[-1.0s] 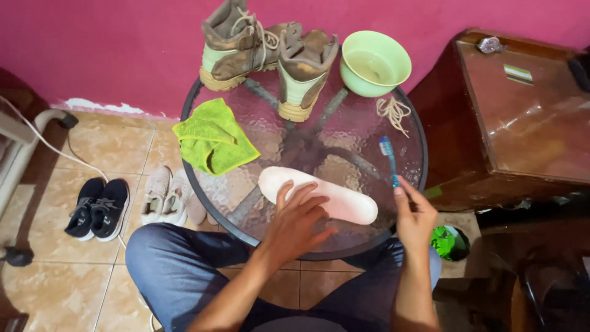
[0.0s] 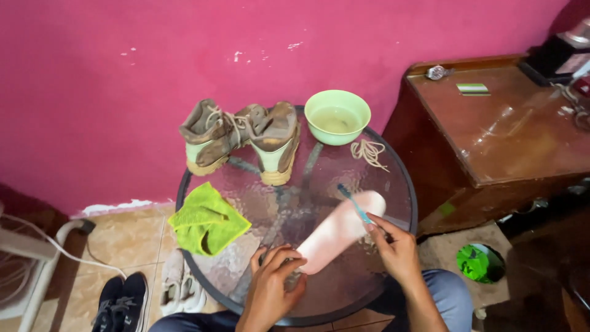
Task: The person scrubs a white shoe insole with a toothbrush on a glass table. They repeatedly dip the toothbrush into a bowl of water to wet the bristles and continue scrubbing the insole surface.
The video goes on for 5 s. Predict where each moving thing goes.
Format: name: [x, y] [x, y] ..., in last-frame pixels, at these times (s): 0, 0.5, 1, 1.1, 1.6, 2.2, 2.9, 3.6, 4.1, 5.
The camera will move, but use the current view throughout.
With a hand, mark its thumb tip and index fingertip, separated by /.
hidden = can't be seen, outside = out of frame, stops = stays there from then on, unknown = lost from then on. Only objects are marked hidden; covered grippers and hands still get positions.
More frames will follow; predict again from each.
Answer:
white shoe insole: [339, 231] [317, 215] [310, 211] [310, 210] [309, 212] [307, 213] [312, 219] [314, 221] stops
blue toothbrush: [360, 209] [341, 212] [320, 237] [315, 240] [317, 244] [307, 247] [328, 230] [306, 253] [311, 239] [342, 212]
left hand: [305, 279]/[307, 264] [292, 260]/[290, 248] [290, 259]/[291, 250] [288, 262]/[290, 252] [284, 259]/[288, 254] [285, 260]/[285, 255] [280, 260]/[278, 258] [285, 261]/[280, 261] stops
right hand: [371, 227]/[368, 215] [356, 229]/[352, 214] [340, 250]/[331, 242] [344, 245]/[338, 249] [343, 251]/[333, 249] [338, 258]/[334, 256] [346, 262]/[340, 262] [328, 264]/[319, 255] [329, 254]/[324, 251] [351, 236]/[352, 238]

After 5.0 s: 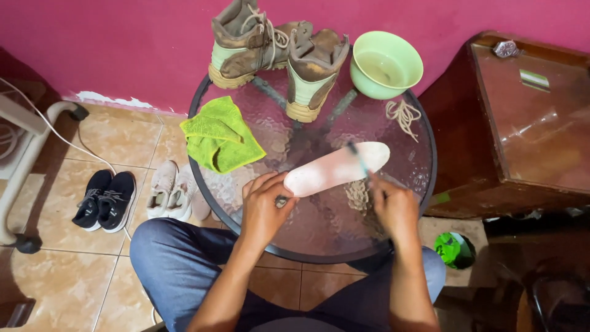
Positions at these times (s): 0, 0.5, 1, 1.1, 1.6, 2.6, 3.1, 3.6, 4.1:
white shoe insole: [336, 169] [336, 168] [337, 169] [337, 169] [339, 171] [338, 171] [340, 169] [338, 168] [319, 162]
blue toothbrush: [364, 166] [366, 162] [378, 158] [361, 168] [370, 170] [392, 171] [365, 180] [421, 151] [406, 73]
left hand: [297, 200]/[291, 198] [296, 201]/[291, 198] [296, 201]/[290, 199] [296, 202]/[290, 199] [298, 202]/[292, 199] [298, 200]/[292, 198] [298, 200]/[291, 198] [292, 192]/[293, 186] [290, 187]/[284, 170]
right hand: [367, 191]/[366, 194] [372, 189]/[368, 182] [383, 182]/[380, 171] [376, 188]/[368, 172] [379, 189]/[374, 178] [393, 193]/[389, 188] [371, 211]/[370, 211] [423, 176]/[427, 158] [417, 73]/[416, 71]

